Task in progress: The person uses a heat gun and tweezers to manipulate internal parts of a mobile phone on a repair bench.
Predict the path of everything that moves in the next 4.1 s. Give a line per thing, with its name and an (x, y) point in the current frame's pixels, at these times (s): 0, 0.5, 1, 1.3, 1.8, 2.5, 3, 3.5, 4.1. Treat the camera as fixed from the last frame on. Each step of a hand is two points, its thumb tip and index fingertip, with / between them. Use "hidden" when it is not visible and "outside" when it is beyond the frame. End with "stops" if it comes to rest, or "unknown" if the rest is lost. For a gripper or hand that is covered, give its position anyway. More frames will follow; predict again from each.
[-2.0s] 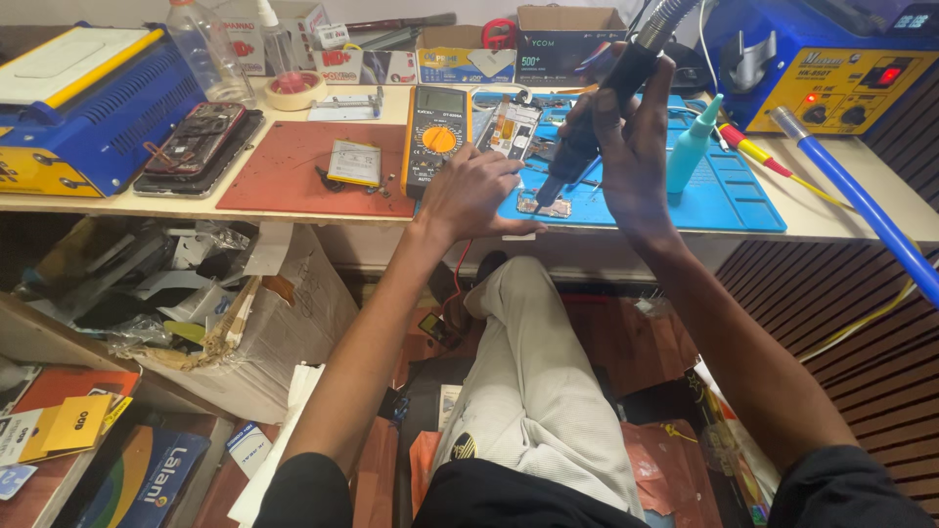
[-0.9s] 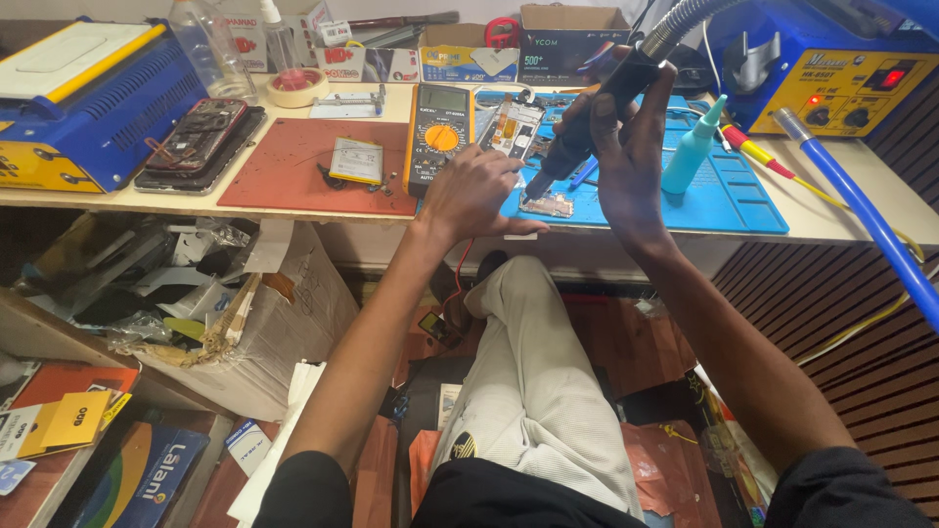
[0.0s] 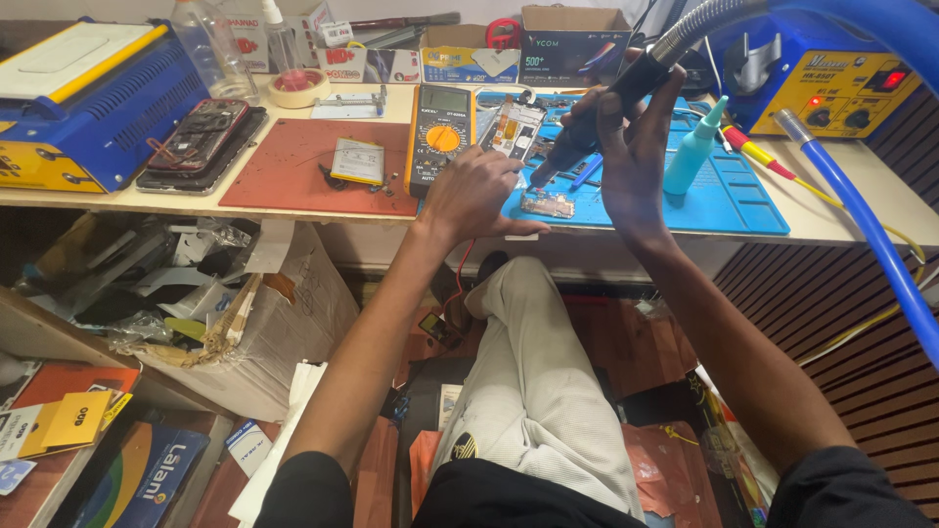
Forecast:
black hot air gun with blue hose: (591, 120) (604, 115) (608, 115) (607, 114) (595, 122) (612, 117) (612, 120) (621, 112) (625, 114)
right hand: (607, 93)/(635, 58) (615, 86)/(650, 48) (623, 84)/(652, 49) (619, 85)/(651, 47) (612, 90)/(634, 56) (619, 83)/(657, 50) (620, 88)/(651, 48) (628, 85)/(680, 44) (622, 80)/(658, 52)

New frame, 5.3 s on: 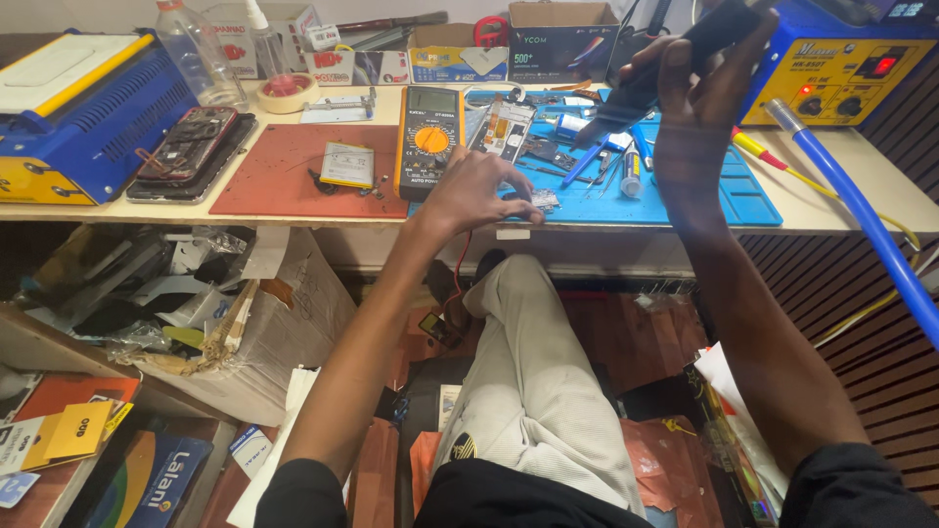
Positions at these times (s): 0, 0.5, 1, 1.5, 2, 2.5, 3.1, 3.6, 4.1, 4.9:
black hot air gun with blue hose: (654, 76) (618, 104) (621, 105) (620, 105) (615, 106) (615, 107) (609, 109) (613, 108) (613, 107) (605, 110)
left hand: (534, 220)/(522, 203) (529, 206)/(531, 199) (491, 184)/(497, 184) (490, 178)/(505, 177) stops
right hand: (675, 56)/(773, 17) (624, 73)/(649, 38) (631, 73)/(654, 33) (629, 70)/(654, 37) (623, 73)/(660, 35) (626, 67)/(655, 33) (621, 73)/(652, 36) stops

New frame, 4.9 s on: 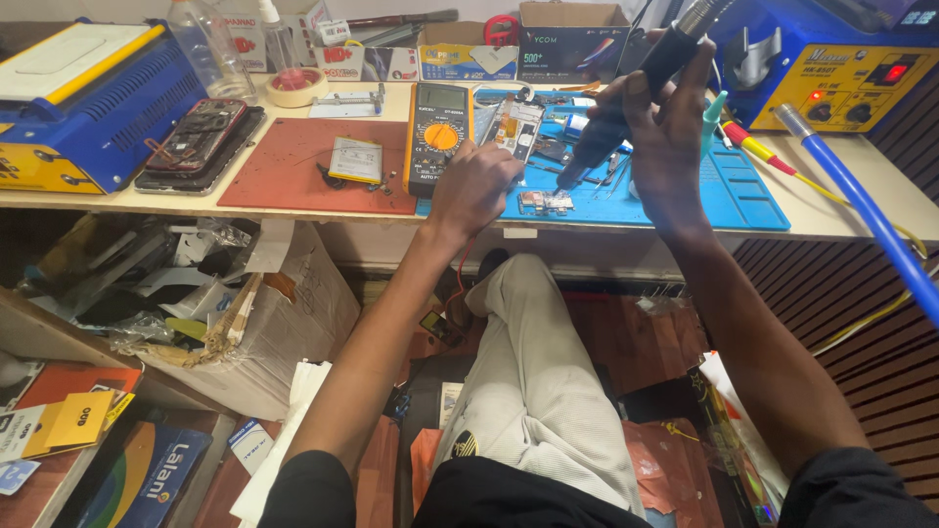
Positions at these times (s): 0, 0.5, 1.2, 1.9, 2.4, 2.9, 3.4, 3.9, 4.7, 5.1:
black hot air gun with blue hose: (621, 110) (613, 113) (600, 116) (592, 120) (596, 119) (597, 119) (596, 121) (597, 121) (593, 124) (589, 124)
right hand: (638, 74)/(667, 34) (628, 83)/(657, 44) (616, 88)/(643, 52) (607, 89)/(628, 57) (608, 91)/(633, 54) (606, 91)/(632, 56) (609, 90)/(628, 56) (612, 91)/(651, 43) (606, 91)/(631, 55) (602, 93)/(623, 59)

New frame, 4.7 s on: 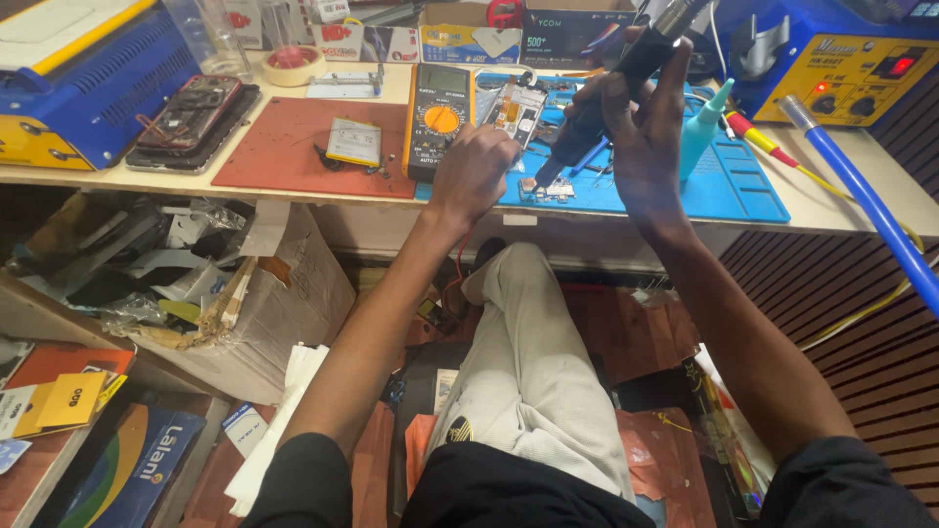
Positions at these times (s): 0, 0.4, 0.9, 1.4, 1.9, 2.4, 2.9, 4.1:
right hand: (614, 75)/(640, 37) (610, 76)/(633, 41) (605, 73)/(625, 42) (607, 75)/(627, 37) (614, 74)/(639, 35) (609, 75)/(629, 42) (621, 72)/(657, 25) (620, 70)/(652, 33)

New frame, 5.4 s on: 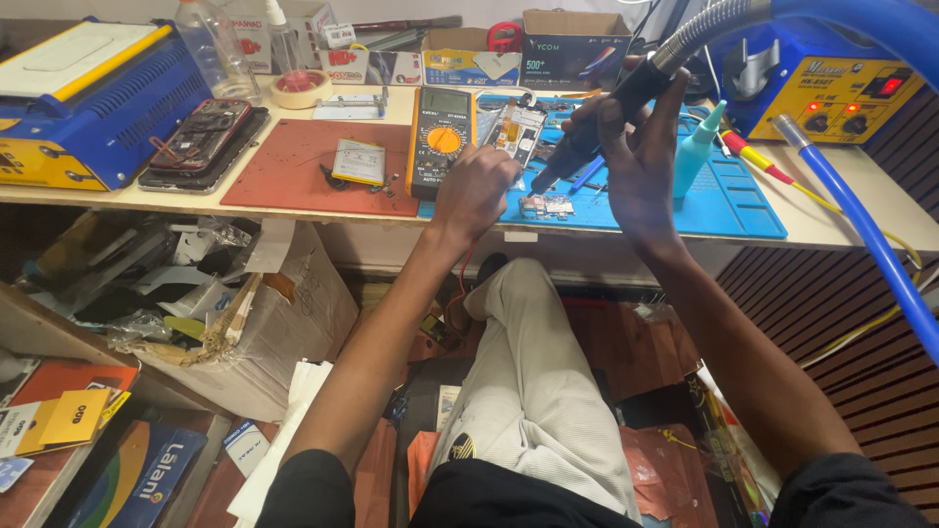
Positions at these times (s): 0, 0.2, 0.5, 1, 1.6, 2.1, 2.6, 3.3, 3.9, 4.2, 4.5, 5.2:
black hot air gun with blue hose: (594, 125) (594, 124) (601, 123) (602, 124) (603, 122) (595, 125) (592, 127) (614, 119) (605, 123) (604, 126) (611, 124) (613, 124)
right hand: (604, 101)/(635, 68) (605, 103)/(638, 60) (611, 97)/(644, 64) (611, 101)/(648, 56) (614, 96)/(648, 62) (607, 102)/(640, 61) (604, 101)/(634, 68) (624, 90)/(657, 60) (614, 95)/(646, 63) (615, 96)/(644, 64) (620, 92)/(649, 57) (621, 93)/(651, 57)

